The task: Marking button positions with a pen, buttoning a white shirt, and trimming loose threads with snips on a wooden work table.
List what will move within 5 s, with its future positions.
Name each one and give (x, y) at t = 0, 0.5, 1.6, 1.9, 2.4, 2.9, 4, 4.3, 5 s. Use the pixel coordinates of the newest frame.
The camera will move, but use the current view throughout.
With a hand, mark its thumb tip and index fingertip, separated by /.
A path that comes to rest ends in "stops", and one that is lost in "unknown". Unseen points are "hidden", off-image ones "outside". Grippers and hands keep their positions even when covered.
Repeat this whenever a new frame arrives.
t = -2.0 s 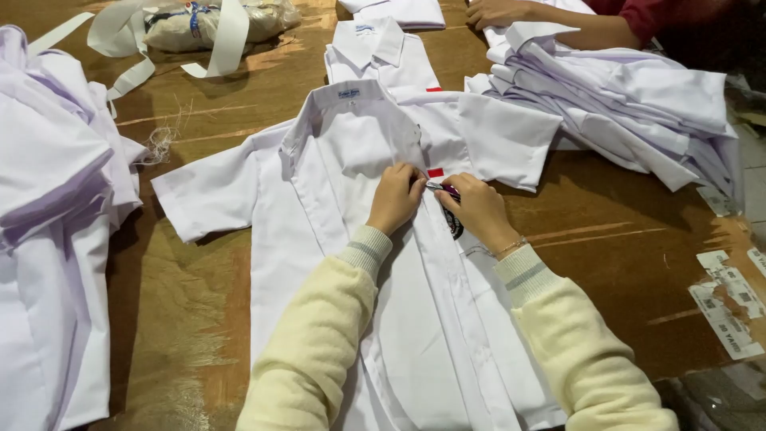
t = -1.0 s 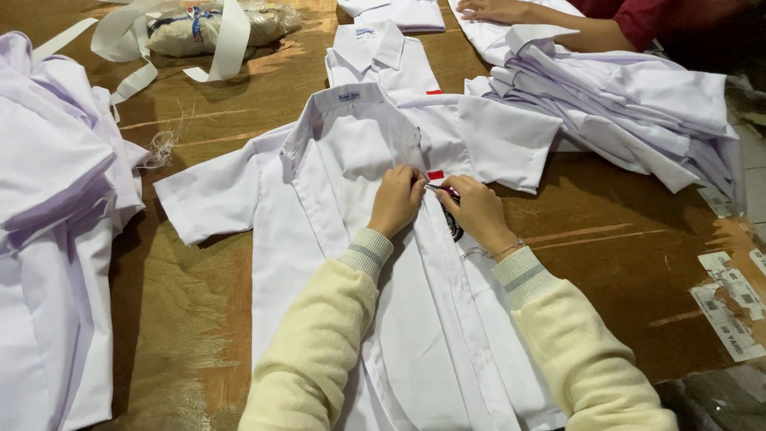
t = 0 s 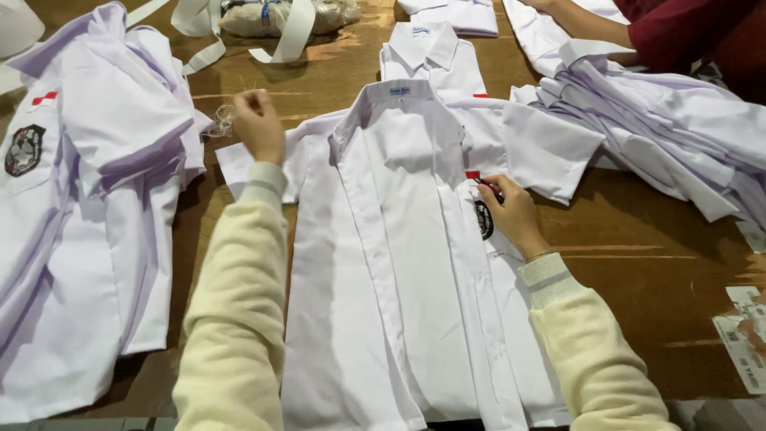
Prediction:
black and purple thread snips: (491, 187) (495, 186) (528, 175) (489, 218) (490, 211) (499, 206) (518, 190) (534, 179) (535, 219)
left hand: (264, 94)/(262, 97) (223, 84)/(218, 82) (450, 309)/(471, 287) (468, 350)/(481, 316) (467, 349)/(482, 323) (465, 348)/(479, 334) (462, 329)/(454, 323) (456, 344)/(450, 342) (486, 278)/(484, 266)
right hand: (478, 185)/(482, 182) (482, 184)/(486, 179) (511, 170)/(516, 174) (473, 221)/(495, 236) (480, 221)/(487, 232) (486, 217)/(493, 232) (504, 198)/(516, 205) (524, 177)/(519, 192) (532, 219)/(526, 218)

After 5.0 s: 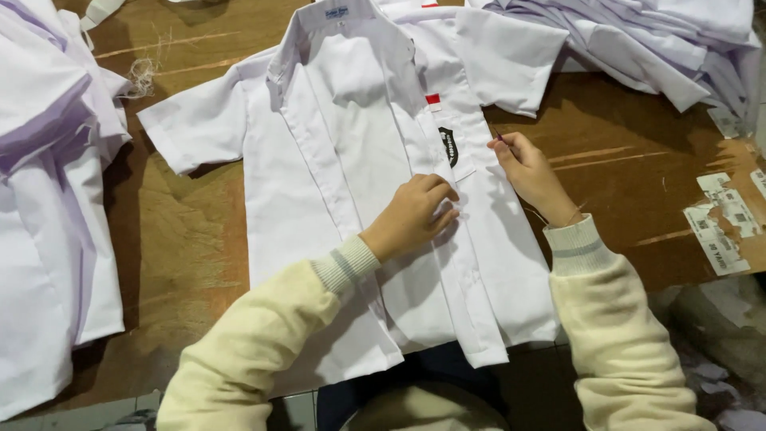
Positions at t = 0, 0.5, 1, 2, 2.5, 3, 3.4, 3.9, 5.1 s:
white short-sleeved uniform shirt: (371, 177) (371, 177) (371, 177) (371, 177) (372, 186) (369, 192) (364, 192) (363, 189) (375, 181)
black and purple thread snips: (502, 142) (502, 143) (498, 143) (573, 164) stops
left hand: (455, 211)/(453, 200) (464, 224)/(453, 196) (460, 222)/(446, 209) (400, 388)/(378, 317) (228, 358)/(244, 313) (132, 380)/(154, 319) (139, 392)/(169, 318) (177, 375)/(193, 320) (239, 372)/(209, 342)
right hand: (498, 143)/(493, 143) (495, 144)/(491, 144) (494, 149)/(490, 147) (503, 295)/(510, 291) (579, 287)/(580, 274) (670, 271)/(657, 237) (671, 277)/(659, 245) (573, 314)/(573, 286) (279, 263)/(272, 259)

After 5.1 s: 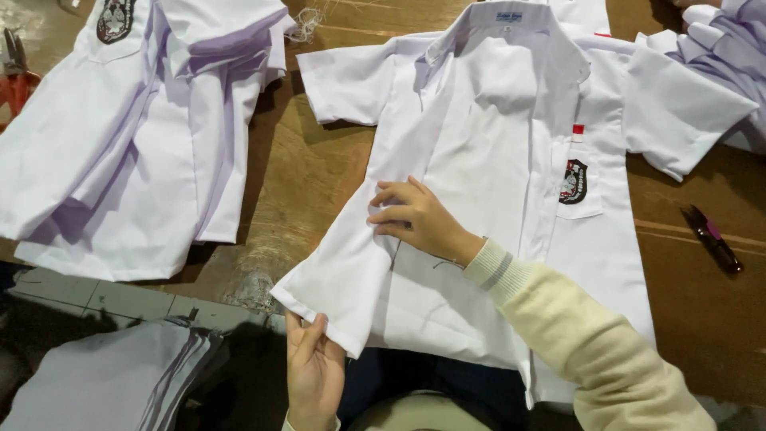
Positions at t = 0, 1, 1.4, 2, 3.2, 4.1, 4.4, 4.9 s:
white short-sleeved uniform shirt: (493, 186) (490, 188) (489, 187) (481, 187) (483, 195) (475, 225) (475, 201) (475, 201)
black and purple thread snips: (712, 237) (712, 237) (712, 237) (712, 237) (712, 237) (712, 237) (712, 237) (692, 236)
left hand: (320, 316)/(297, 279) (392, 297)/(393, 279) (359, 314)/(334, 293) (381, 317)/(354, 286) (456, 355)/(462, 346) (441, 397)/(447, 396) (461, 400)/(464, 387) (572, 182)/(578, 171)
right hand: (377, 231)/(372, 225) (444, 237)/(445, 237) (530, 268)/(528, 264) (713, 342)/(697, 344) (490, 379)/(495, 346) (651, 402)/(654, 415) (700, 357)/(708, 356) (679, 244)/(696, 235)

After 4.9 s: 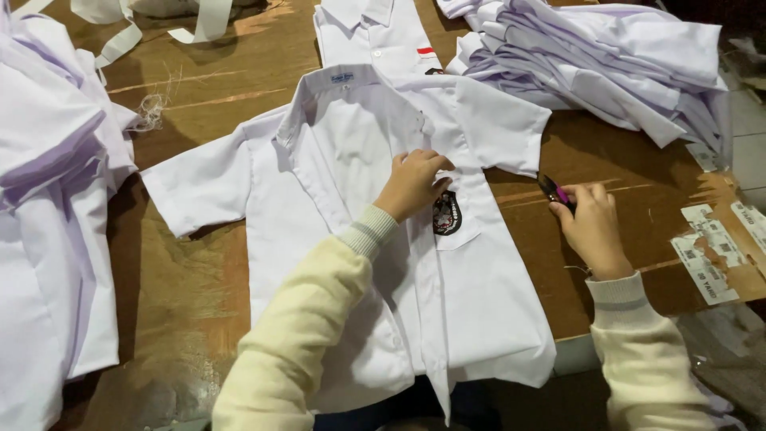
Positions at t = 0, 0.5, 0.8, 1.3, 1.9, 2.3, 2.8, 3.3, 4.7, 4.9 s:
black and purple thread snips: (559, 195) (475, 155) (482, 154) (496, 157) (488, 168) (483, 181) (480, 183) (479, 184) (480, 184) (484, 175)
left hand: (448, 182)/(450, 171) (457, 194)/(452, 176) (457, 192)/(454, 179) (455, 189)/(452, 174) (452, 177)/(446, 179) (453, 175)/(444, 177) (455, 175)/(445, 177) (454, 175)/(444, 176) (454, 175)/(445, 177) (452, 166)/(444, 173)
right hand: (553, 205)/(564, 192) (474, 165)/(476, 149) (482, 161)/(485, 149) (479, 166)/(493, 151) (478, 171)/(484, 160) (477, 189)/(478, 175) (475, 191)/(476, 179) (474, 189)/(475, 180) (473, 191)/(474, 182) (476, 181)/(481, 171)

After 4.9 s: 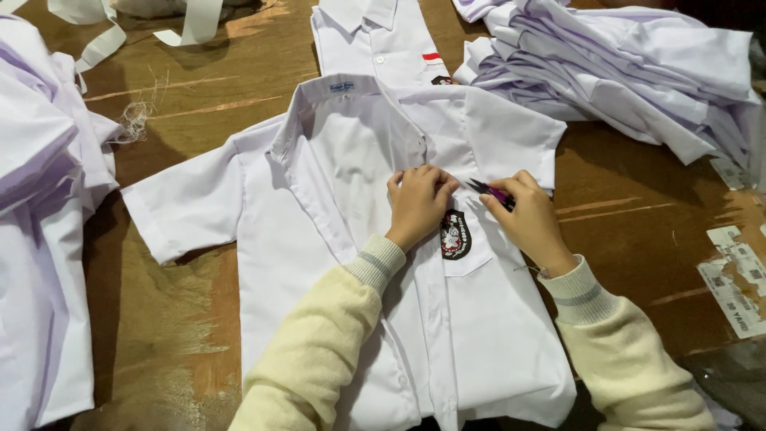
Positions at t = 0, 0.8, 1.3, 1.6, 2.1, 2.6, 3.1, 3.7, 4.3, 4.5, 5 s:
black and purple thread snips: (492, 193) (491, 194) (488, 191) (487, 191) (487, 191) (516, 160) (512, 169) stops
left hand: (457, 183)/(449, 189) (156, 91)/(169, 95) (123, 103)/(143, 110) (113, 133)/(142, 113) (163, 119)/(176, 117) (369, 126)/(370, 72) (449, 214)/(452, 188) (372, 213)/(379, 186) (389, 233)/(394, 189) (413, 245)/(413, 234) (417, 243)/(415, 239)
right hand: (483, 198)/(488, 187) (481, 202)/(484, 187) (480, 199)/(482, 184) (480, 199)/(481, 185) (480, 200)/(482, 184) (514, 167)/(517, 159) (484, 193)/(510, 180) (488, 202)/(506, 183) stops

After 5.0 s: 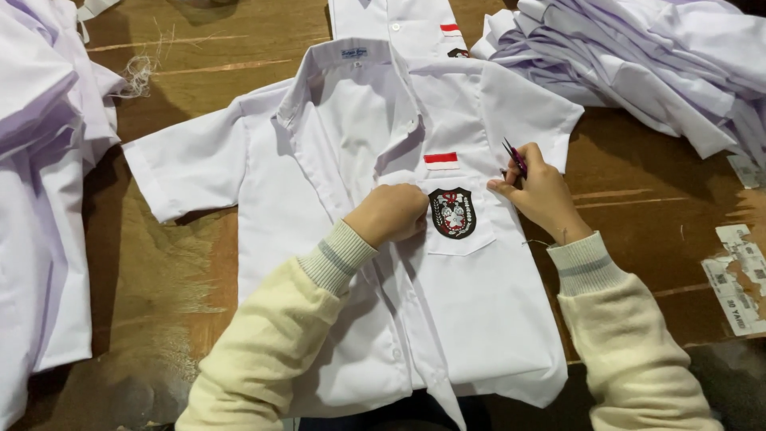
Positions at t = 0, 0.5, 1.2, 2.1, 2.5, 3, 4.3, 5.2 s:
black and purple thread snips: (515, 157) (515, 157) (510, 158) (512, 160) (515, 159) (515, 160) (515, 164) (445, 227)
left hand: (418, 223)/(416, 220) (403, 273)/(410, 267) (439, 226)/(451, 216) (404, 205)/(402, 195) (423, 234)/(410, 218) (419, 228)/(417, 225) (416, 238)/(414, 216) (419, 239)/(414, 216)
right hand: (492, 186)/(512, 167) (492, 186)/(511, 166) (492, 187)/(509, 167) (492, 189)/(510, 169) (494, 189)/(513, 170) (494, 189)/(514, 170) (502, 167)/(514, 156) (444, 232)/(442, 218)

